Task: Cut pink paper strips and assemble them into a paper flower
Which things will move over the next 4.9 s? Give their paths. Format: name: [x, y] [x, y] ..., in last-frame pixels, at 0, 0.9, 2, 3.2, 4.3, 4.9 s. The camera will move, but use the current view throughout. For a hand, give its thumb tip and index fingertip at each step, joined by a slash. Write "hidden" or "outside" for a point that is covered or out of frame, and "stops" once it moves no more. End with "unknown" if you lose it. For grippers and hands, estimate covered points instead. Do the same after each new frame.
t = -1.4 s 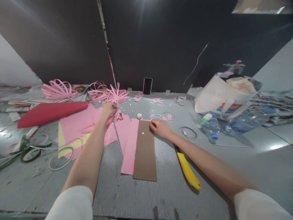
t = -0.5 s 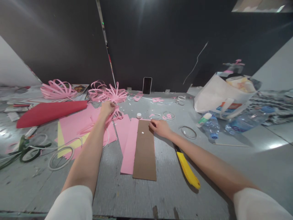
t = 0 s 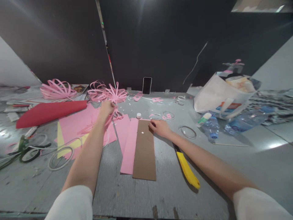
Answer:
narrow pink paper sheet: [130, 147] [130, 147] [130, 147] [127, 157] [127, 160] [127, 160]
left hand: [114, 109]/[115, 108] [113, 109]/[116, 107] [150, 117]/[154, 115] [154, 147]/[153, 143] [151, 138]/[154, 138] [140, 133]/[145, 131]
right hand: [150, 123]/[151, 127] [150, 124]/[151, 127] [150, 123]/[151, 126] [155, 115]/[155, 120] [155, 116]/[155, 121] [155, 117]/[153, 123]

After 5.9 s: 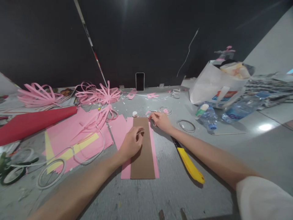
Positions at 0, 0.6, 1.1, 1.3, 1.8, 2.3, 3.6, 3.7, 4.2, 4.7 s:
yellow utility knife: [188, 162] [188, 162] [188, 162] [188, 162] [188, 162] [188, 162] [183, 158] stops
left hand: [139, 134]/[145, 129] [139, 133]/[143, 129] [141, 135]/[147, 131] [143, 137]/[148, 133] [145, 138]/[149, 132] [148, 140]/[152, 134] [146, 139]/[150, 131] [146, 138]/[149, 131] [146, 137]/[150, 131] [145, 140]/[151, 127]
right hand: [151, 114]/[149, 121] [151, 114]/[149, 120] [151, 114]/[149, 120] [151, 114]/[149, 120] [156, 103]/[153, 111] unknown

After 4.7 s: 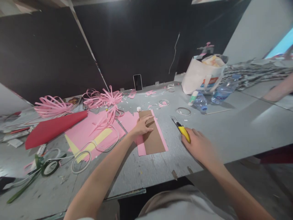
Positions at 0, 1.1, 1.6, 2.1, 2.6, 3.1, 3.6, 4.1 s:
left hand: [151, 128]/[155, 117] [138, 126]/[144, 121] [139, 122]/[144, 119] stops

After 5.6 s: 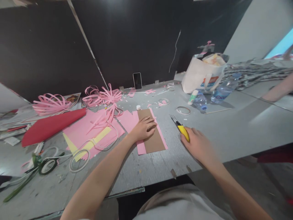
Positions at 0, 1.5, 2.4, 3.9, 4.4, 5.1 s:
yellow utility knife: [183, 131] [157, 117] [157, 117] [170, 136] [178, 151] [196, 180]
left hand: [154, 129]/[157, 126] [149, 118]/[149, 112] unknown
right hand: [183, 134]/[183, 131] [156, 118]/[152, 113] [156, 119]/[151, 115] [169, 141]/[161, 134] [177, 156]/[166, 144] [193, 186]/[179, 165]

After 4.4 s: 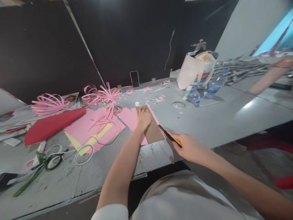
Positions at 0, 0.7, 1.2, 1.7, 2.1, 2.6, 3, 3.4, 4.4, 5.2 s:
yellow utility knife: [175, 141] [192, 163] [188, 131] [188, 137] stops
single pink paper strip: hidden hidden [157, 122] [157, 122] [157, 122] [156, 123] [158, 123] [157, 123] [157, 129] [156, 130]
right hand: [174, 145]/[165, 135] [189, 167]/[176, 152] [187, 135]/[184, 127] unknown

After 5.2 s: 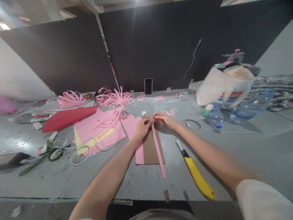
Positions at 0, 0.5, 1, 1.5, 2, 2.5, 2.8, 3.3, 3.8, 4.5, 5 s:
single pink paper strip: [158, 149] [157, 148] [146, 139] [148, 136] [147, 137] [147, 136] [147, 136] [153, 127] [159, 118] stops
fanned bunch of pink paper strips: [115, 116] [115, 116] [115, 116] [115, 115] [117, 116] [117, 115] [117, 115] [129, 113] [135, 115] [140, 116] [140, 116]
left hand: [153, 120]/[153, 124] [154, 119]/[153, 122] [153, 119]/[151, 118] [119, 100]/[120, 102] [121, 108]/[122, 107] unknown
right hand: [154, 117]/[153, 119] [152, 120]/[150, 121] [154, 118]/[155, 119] [154, 116]/[156, 118] [153, 116]/[155, 118] [153, 118]/[156, 120] [153, 119]/[155, 120] [151, 108]/[152, 112] [153, 101]/[155, 106] [151, 103]/[155, 109] [151, 103]/[154, 108]

